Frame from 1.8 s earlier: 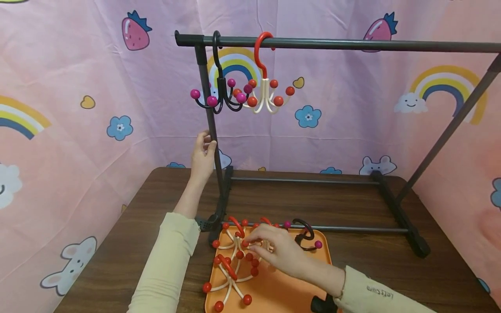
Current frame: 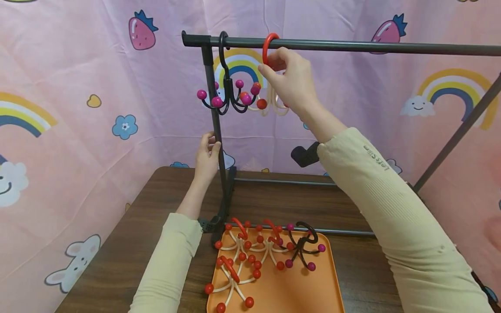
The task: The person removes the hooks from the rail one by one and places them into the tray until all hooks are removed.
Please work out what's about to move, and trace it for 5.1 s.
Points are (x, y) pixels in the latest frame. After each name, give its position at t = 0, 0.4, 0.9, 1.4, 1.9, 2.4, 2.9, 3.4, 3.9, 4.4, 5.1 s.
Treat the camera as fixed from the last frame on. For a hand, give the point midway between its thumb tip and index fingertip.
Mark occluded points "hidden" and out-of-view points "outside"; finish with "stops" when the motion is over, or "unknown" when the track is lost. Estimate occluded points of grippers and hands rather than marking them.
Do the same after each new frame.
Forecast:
red and cream multi-prong hook: (272, 87) (278, 83) (286, 81) (289, 139) (295, 188) (288, 232) (284, 263) (277, 280) (271, 286) (271, 294) (271, 294)
right hand: (255, 65) (261, 57) (277, 55) (282, 117) (287, 176) (282, 224) (279, 258) (272, 277) (266, 286) (263, 295) (268, 253)

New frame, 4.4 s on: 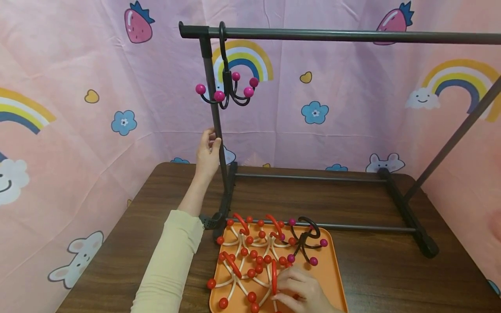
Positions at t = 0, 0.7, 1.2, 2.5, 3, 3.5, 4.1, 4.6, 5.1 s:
black hook with magenta balls: (227, 79) (227, 79) (227, 79) (228, 79) (232, 79) (249, 71) (272, 95) (295, 153) (311, 202)
right hand: (264, 292) (270, 250) (254, 193) (211, 59) (216, 53) (237, 46) (266, 75) (293, 139) (309, 193)

